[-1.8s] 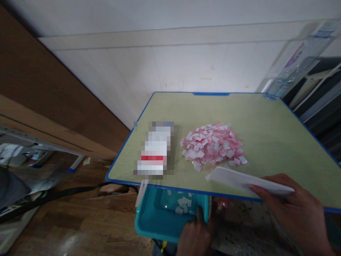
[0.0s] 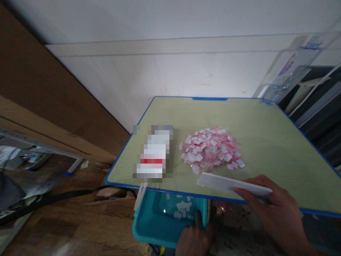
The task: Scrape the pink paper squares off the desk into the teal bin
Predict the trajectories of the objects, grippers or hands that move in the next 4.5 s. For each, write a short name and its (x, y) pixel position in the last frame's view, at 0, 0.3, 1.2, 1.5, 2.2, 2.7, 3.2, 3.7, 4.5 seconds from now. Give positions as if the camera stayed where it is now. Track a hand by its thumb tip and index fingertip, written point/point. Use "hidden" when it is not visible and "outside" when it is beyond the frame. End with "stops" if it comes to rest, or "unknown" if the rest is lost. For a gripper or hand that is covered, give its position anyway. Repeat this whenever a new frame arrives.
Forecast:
white plastic scraper: (234, 186) (241, 183) (240, 185) (240, 184) (241, 186) (245, 186) (241, 185) (240, 185) (237, 186)
right hand: (240, 187)/(242, 189) (245, 182)/(248, 187) (246, 185)/(249, 191) (246, 184)/(248, 190) (247, 187)/(248, 191) (249, 186)/(252, 189) (247, 187)/(249, 191) (242, 186)/(245, 189) (238, 185)/(235, 188)

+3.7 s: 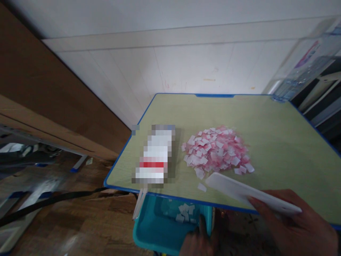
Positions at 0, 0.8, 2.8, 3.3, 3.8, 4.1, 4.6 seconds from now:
right hand: (253, 196)/(256, 198) (250, 196)/(245, 196) unknown

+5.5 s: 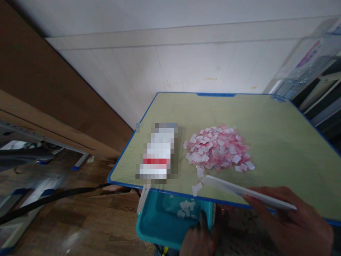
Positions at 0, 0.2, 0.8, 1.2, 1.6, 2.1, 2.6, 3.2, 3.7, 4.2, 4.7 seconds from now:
white plastic scraper: (249, 193) (240, 196) (227, 196) (232, 191) (228, 208) (234, 190) (251, 191) (290, 191) (321, 191) (306, 189) (313, 180)
pale pink paper square: (197, 189) (194, 190) (190, 194) (190, 194) (188, 199) hidden hidden hidden hidden hidden hidden
left hand: (211, 233)/(222, 212) (211, 233)/(221, 211) (213, 233)/(222, 212) (212, 233)/(222, 212) (211, 234)/(219, 217) (210, 233)/(221, 211) (208, 236)/(221, 212) (204, 241)/(219, 212) (202, 243)/(216, 210) (202, 244)/(217, 210) (200, 241)/(217, 213)
right hand: (247, 195)/(242, 196) (241, 198)/(236, 196) (232, 198)/(226, 198) (236, 194)/(231, 191) (231, 209)/(223, 210) (236, 191)/(235, 190) (253, 196)/(245, 192) unknown

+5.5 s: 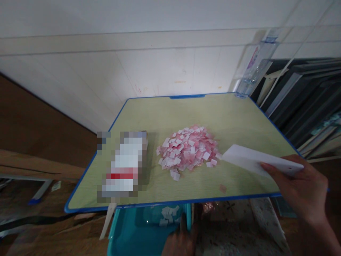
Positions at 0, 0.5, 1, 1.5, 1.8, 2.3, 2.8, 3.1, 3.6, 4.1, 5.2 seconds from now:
white plastic scraper: (261, 161) (253, 161) (257, 166) (247, 158) (253, 162) (260, 162) (258, 170) (268, 183) (257, 168) hidden (248, 186)
left hand: (182, 242)/(199, 212) (183, 245)/(198, 212) (183, 242)/(199, 212) (184, 242)/(200, 210) (184, 244)/(200, 210) (184, 243)/(200, 211) (182, 242)/(199, 211) (184, 243)/(199, 209) (181, 243)/(199, 210) (182, 244)/(198, 210) (185, 252)/(198, 209)
right hand: (264, 164)/(274, 165) (255, 163)/(264, 165) (260, 169)/(266, 169) (251, 159)/(259, 162) (255, 165)/(260, 167) (262, 165)/(270, 167) (262, 174)/(266, 173) (271, 189)/(272, 185) (262, 169)/(270, 170) unknown

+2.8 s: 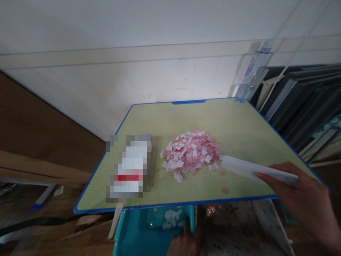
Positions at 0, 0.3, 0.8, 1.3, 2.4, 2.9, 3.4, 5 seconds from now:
white plastic scraper: (258, 171) (268, 184) (257, 170) hidden (250, 187) (271, 183) (254, 162) (275, 166)
left hand: (186, 246)/(202, 215) (188, 247)/(202, 212) (185, 247)/(202, 214) (185, 248)/(201, 213) outside/(201, 212) (191, 253)/(201, 212) (192, 253)/(201, 215) (189, 240)/(203, 216)
right hand: (262, 175)/(266, 174) (271, 189)/(272, 186) (263, 170)/(271, 172) unknown

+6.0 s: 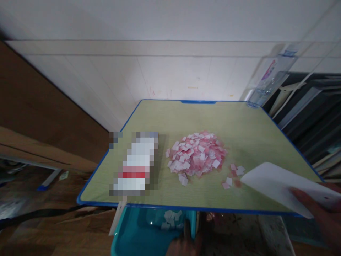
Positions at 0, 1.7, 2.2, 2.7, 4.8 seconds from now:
white plastic scraper: (289, 188) (279, 200) (277, 204) (276, 206) hidden
pale pink paper square: (229, 181) (225, 194) (223, 198) (222, 200) hidden
right hand: (292, 189)/(303, 190) (283, 208)/(285, 202) (279, 210)/(279, 207) (276, 210)/(274, 206) unknown

